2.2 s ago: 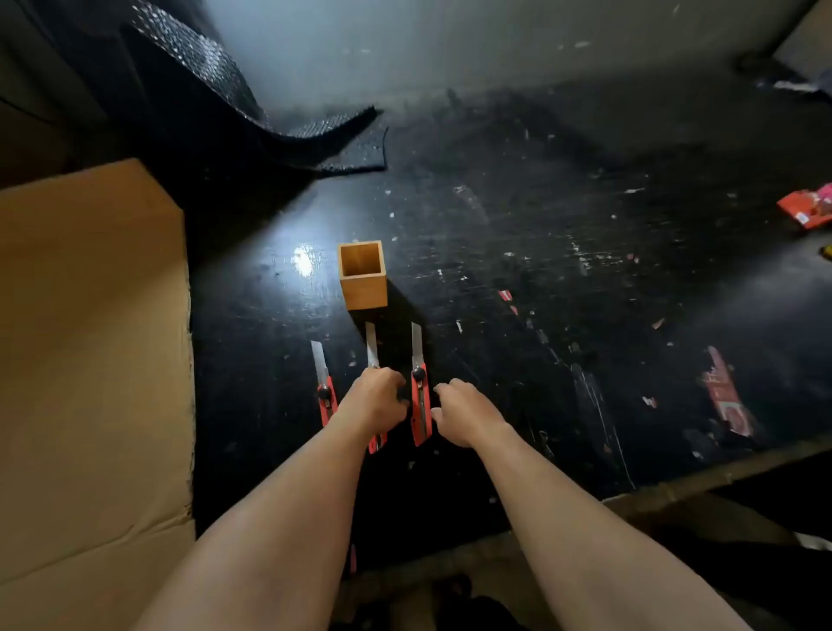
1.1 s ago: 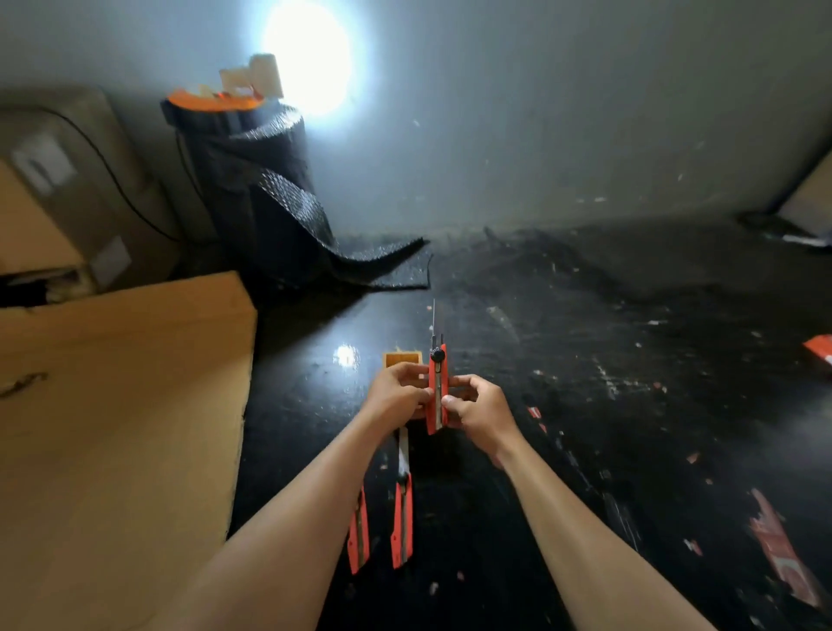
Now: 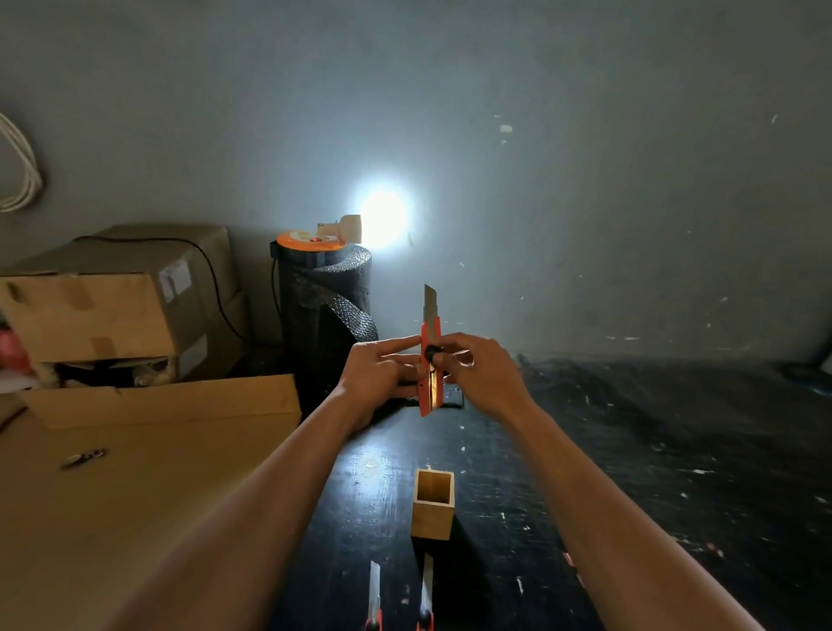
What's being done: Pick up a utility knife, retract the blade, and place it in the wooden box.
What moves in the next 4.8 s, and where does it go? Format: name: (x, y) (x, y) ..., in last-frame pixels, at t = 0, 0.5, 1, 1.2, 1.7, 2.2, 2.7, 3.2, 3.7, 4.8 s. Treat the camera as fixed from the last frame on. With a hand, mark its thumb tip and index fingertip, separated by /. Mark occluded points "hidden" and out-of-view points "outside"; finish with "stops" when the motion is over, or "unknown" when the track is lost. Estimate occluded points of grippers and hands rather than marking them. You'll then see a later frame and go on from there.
red utility knife: (430, 366) (434, 353) (438, 346) (438, 345) (440, 350) (436, 360) (435, 361) (439, 405) (441, 444) (445, 478)
left hand: (418, 376)/(425, 343) (422, 368)/(427, 338) (430, 361)/(430, 329) (431, 360)/(431, 328) (436, 365)/(434, 332) (428, 377)/(431, 345) (425, 377)/(429, 348) (431, 421)/(432, 397) (440, 488)/(416, 455) (426, 551)/(421, 536)
right hand: (435, 351)/(428, 344) (437, 383)/(431, 369) (433, 378)/(439, 357) (439, 376)/(439, 361) (439, 380)/(442, 363) (434, 388)/(446, 377) (433, 391)/(435, 380) (441, 378)/(445, 374) (445, 430)/(446, 424) (461, 525)/(461, 514)

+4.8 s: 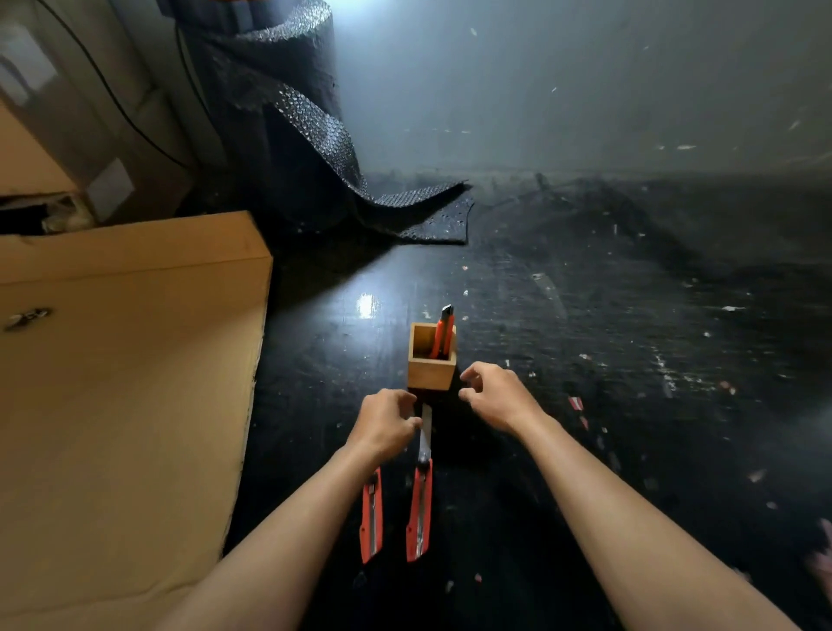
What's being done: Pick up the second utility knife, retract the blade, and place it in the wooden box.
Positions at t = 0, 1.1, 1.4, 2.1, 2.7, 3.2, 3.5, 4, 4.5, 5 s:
red utility knife: (420, 505) (437, 496) (438, 430) (446, 313) (445, 279) (440, 251) (439, 247) (446, 245) (440, 241) (435, 248)
left hand: (422, 417)/(417, 399) (430, 477)/(435, 449) (427, 414)/(432, 380) (424, 295)/(444, 250) (421, 267)/(436, 216) (422, 245)/(428, 194) (419, 242)/(425, 192) (425, 243)/(434, 194) (422, 239)/(428, 189) (416, 256)/(427, 206)
right hand: (462, 389)/(462, 375) (443, 494)/(441, 465) (449, 426)/(448, 393) (453, 220)/(454, 193) (446, 262)/(439, 236) (437, 314)/(439, 287) (432, 308)/(440, 286) (432, 306)/(453, 267) (439, 305)/(441, 275) (438, 290)/(452, 258)

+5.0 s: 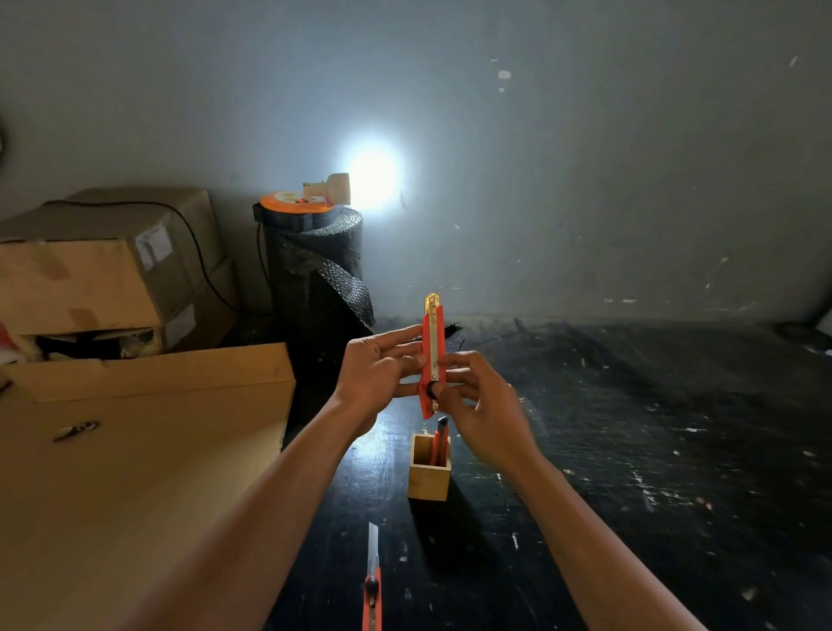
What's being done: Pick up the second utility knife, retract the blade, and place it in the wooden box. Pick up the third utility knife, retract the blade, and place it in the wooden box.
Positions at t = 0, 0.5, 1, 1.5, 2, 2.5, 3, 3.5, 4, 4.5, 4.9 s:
red utility knife: (432, 355) (436, 386) (427, 423) (419, 442) (424, 442) (439, 459) stops
red utility knife: (372, 605) (372, 605) (372, 605) (372, 605) (372, 605) (372, 605) (367, 619) (378, 587) (404, 466) (420, 376) (423, 365)
left hand: (419, 361)/(426, 332) (424, 388)/(425, 367) (422, 458)/(406, 422) (412, 463)/(413, 434) (401, 456)/(399, 443) (363, 531)/(366, 515) (360, 623)/(368, 601) (369, 597)/(383, 573) (397, 472)/(403, 452) (411, 385)/(418, 352) (412, 369)/(417, 339)
right hand: (434, 380)/(441, 361) (435, 360)/(442, 347) (427, 404)/(431, 398) (424, 420)/(426, 420) (431, 417)/(431, 416) (392, 520)/(397, 511) outside/(361, 613) (382, 595)/(383, 566) (413, 476)/(411, 456) (429, 344)/(423, 324) (430, 339)/(423, 325)

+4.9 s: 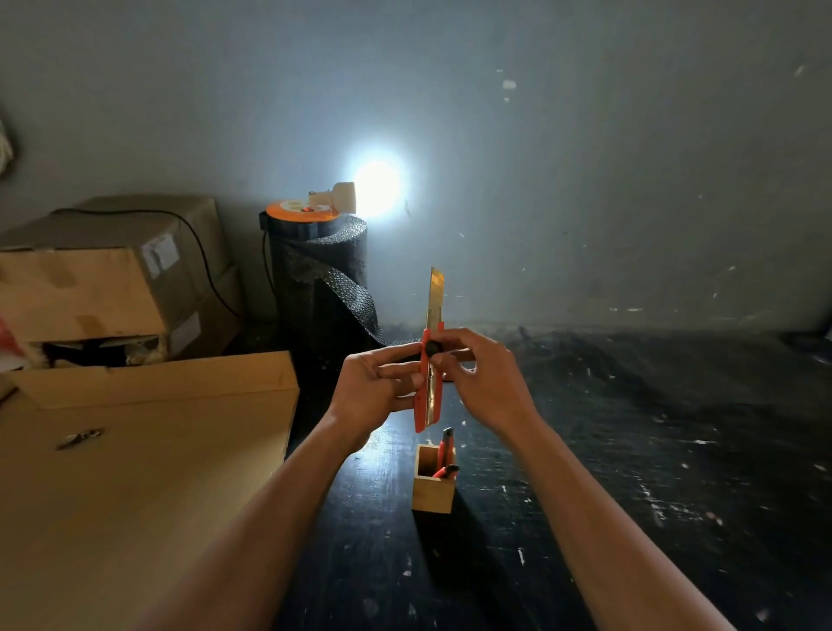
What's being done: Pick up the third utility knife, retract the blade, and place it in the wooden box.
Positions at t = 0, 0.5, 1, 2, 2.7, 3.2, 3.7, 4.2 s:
red utility knife: (429, 377) (428, 366) (433, 361) (429, 356) (429, 357) (428, 360) (428, 388) (433, 412)
left hand: (417, 381)/(423, 351) (413, 372)/(419, 344) (419, 367)/(420, 340) (417, 365)/(418, 337) (417, 368)/(419, 339) (418, 368)/(420, 343) (419, 398)/(421, 370) (408, 426)/(411, 410)
right hand: (436, 351)/(429, 337) (438, 378)/(432, 361) (428, 370)/(431, 353) (425, 391)/(427, 377) (431, 393)/(430, 373) (427, 397)/(427, 386) (428, 398)/(439, 366) (429, 397)/(437, 394)

